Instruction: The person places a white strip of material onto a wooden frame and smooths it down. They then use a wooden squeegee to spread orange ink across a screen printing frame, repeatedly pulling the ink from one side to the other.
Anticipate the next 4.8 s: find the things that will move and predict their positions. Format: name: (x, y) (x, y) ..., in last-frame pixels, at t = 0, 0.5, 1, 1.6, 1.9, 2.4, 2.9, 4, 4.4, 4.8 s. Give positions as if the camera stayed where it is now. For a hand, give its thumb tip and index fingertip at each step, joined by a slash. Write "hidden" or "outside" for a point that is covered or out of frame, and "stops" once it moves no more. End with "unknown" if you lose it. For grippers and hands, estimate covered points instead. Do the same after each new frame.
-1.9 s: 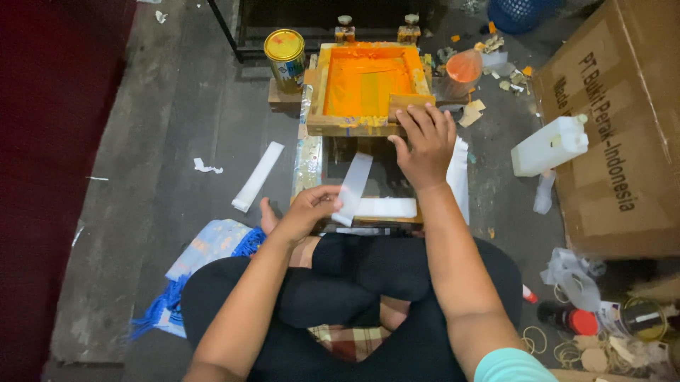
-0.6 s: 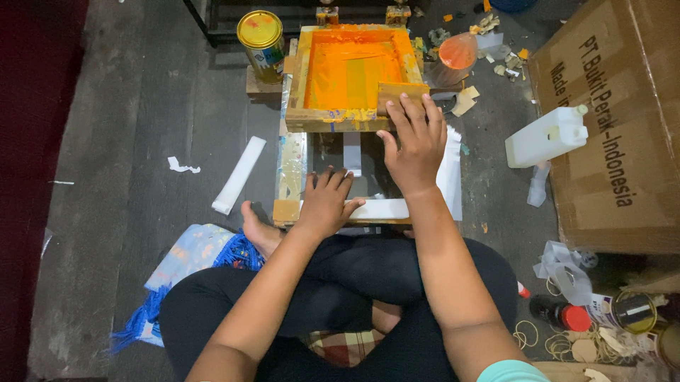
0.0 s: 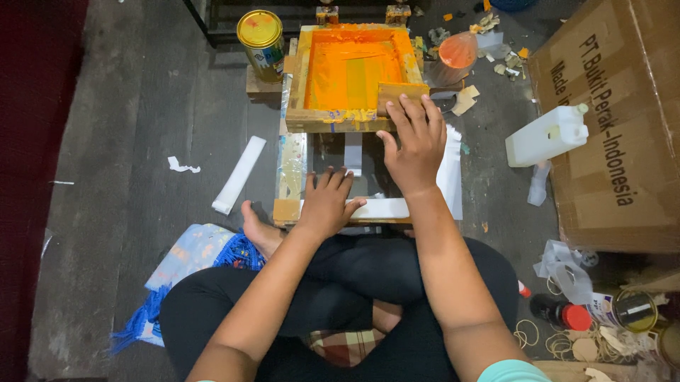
wooden screen printing frame with orange ink: (354, 75) (354, 77) (355, 92) (354, 100) stops
wooden squeegee: (403, 98) (402, 100) (395, 133) (392, 147) (391, 146) (388, 152) (385, 159) (364, 125) (367, 148) (362, 116)
left hand: (364, 202)/(351, 175) (361, 188)/(350, 157) (346, 174)/(328, 146) (339, 180)/(310, 154) (335, 180)/(310, 154) (326, 187)/(308, 159) (322, 186)/(306, 163) (321, 167)/(310, 145) (321, 184)/(308, 162) (321, 165)/(310, 146)
right hand: (379, 132)/(387, 106) (378, 133)/(388, 108) (378, 164)/(375, 128) (375, 172)/(373, 128) (374, 171)/(373, 127) (375, 169)/(370, 137) (376, 174)/(368, 149) (367, 133)/(354, 115) (371, 154)/(361, 150) (368, 118)/(355, 112)

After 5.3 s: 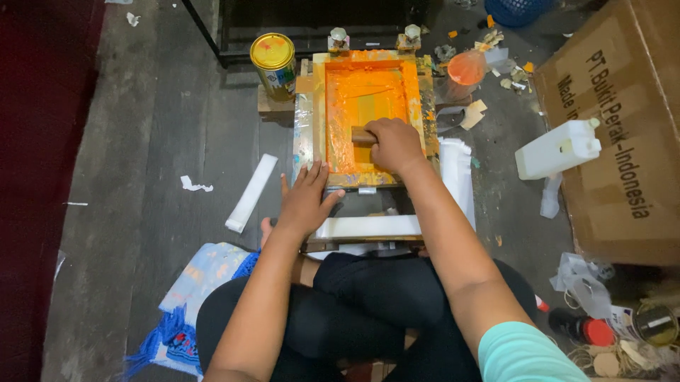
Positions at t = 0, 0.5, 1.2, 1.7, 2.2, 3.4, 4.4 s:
wooden squeegee: (372, 137) (374, 157) (372, 132) (373, 164) (373, 130) (375, 159) (374, 142)
left hand: (344, 190)/(327, 166) (343, 207)/(324, 182) (346, 189)/(326, 162) (348, 211)/(326, 181) (345, 191)/(326, 164) (347, 210)/(326, 181) (345, 199)/(325, 170)
right hand: (376, 147)/(367, 130) (378, 162)/(373, 161) (378, 144)/(368, 125) (382, 170)/(370, 165) (383, 135)/(370, 127) (388, 157)/(385, 166) (379, 152)/(367, 132)

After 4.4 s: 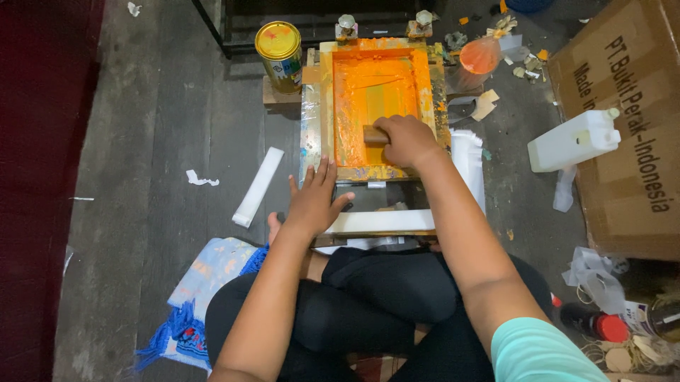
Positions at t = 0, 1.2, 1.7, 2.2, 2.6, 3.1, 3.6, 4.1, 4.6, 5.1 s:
wooden squeegee: (384, 136) (382, 130) (382, 143) (382, 153) (380, 125) (381, 135) (382, 157) (380, 129) (382, 130) (381, 155)
right hand: (389, 146)/(376, 125) (386, 139)/(375, 121) (390, 151)/(375, 136) (392, 153)/(377, 151) (391, 130)/(378, 120) (387, 142)/(374, 126) (396, 160)/(376, 159) (390, 133)/(382, 132) (388, 141)/(374, 123) (394, 160)/(375, 153)

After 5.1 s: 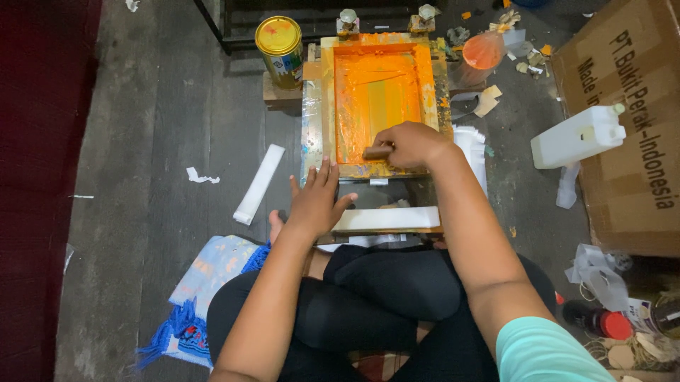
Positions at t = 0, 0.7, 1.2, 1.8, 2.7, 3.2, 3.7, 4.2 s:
wooden squeegee: (384, 152) (383, 120) (384, 131) (384, 150) (384, 128) (386, 154) (384, 119) (384, 130)
right hand: (397, 157)/(378, 150) (393, 125)/(378, 113) (386, 141)/(378, 121) (394, 150)/(383, 154) (388, 140)/(377, 121) (398, 157)/(385, 157) (394, 124)/(384, 119) (390, 138)/(376, 123)

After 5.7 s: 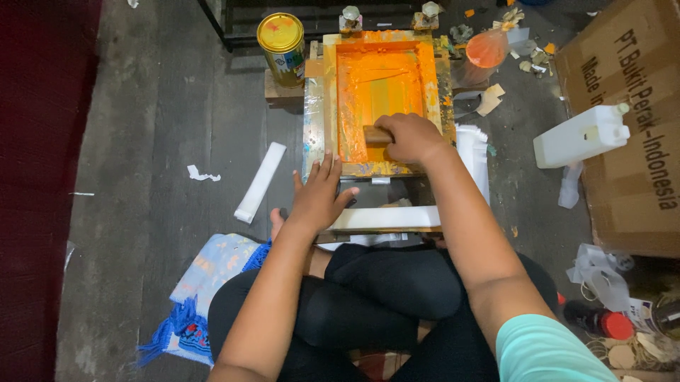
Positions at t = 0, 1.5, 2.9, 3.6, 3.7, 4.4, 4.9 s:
wooden squeegee: (385, 136) (384, 141) (386, 123) (386, 148) (387, 156) (387, 119) (386, 137)
right hand: (391, 148)/(377, 127) (394, 150)/(377, 134) (389, 136)/(379, 113) (405, 156)/(381, 144) (406, 161)/(381, 156) (395, 126)/(380, 109) (393, 149)/(380, 128)

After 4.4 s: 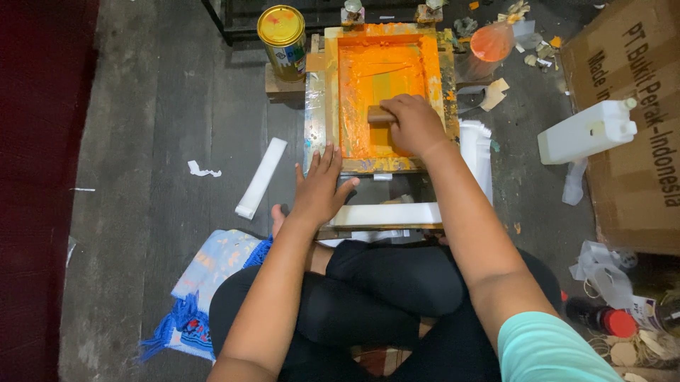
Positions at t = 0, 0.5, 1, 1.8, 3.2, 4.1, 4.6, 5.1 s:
wooden squeegee: (389, 115) (388, 133) (386, 141) (387, 129) (386, 127) (383, 120) (385, 127) (385, 145)
right hand: (397, 122)/(382, 104) (395, 145)/(381, 123) (401, 146)/(381, 141) (392, 138)/(381, 119) (393, 136)/(380, 119) (394, 125)/(379, 111) (389, 139)/(379, 118) (398, 148)/(377, 138)

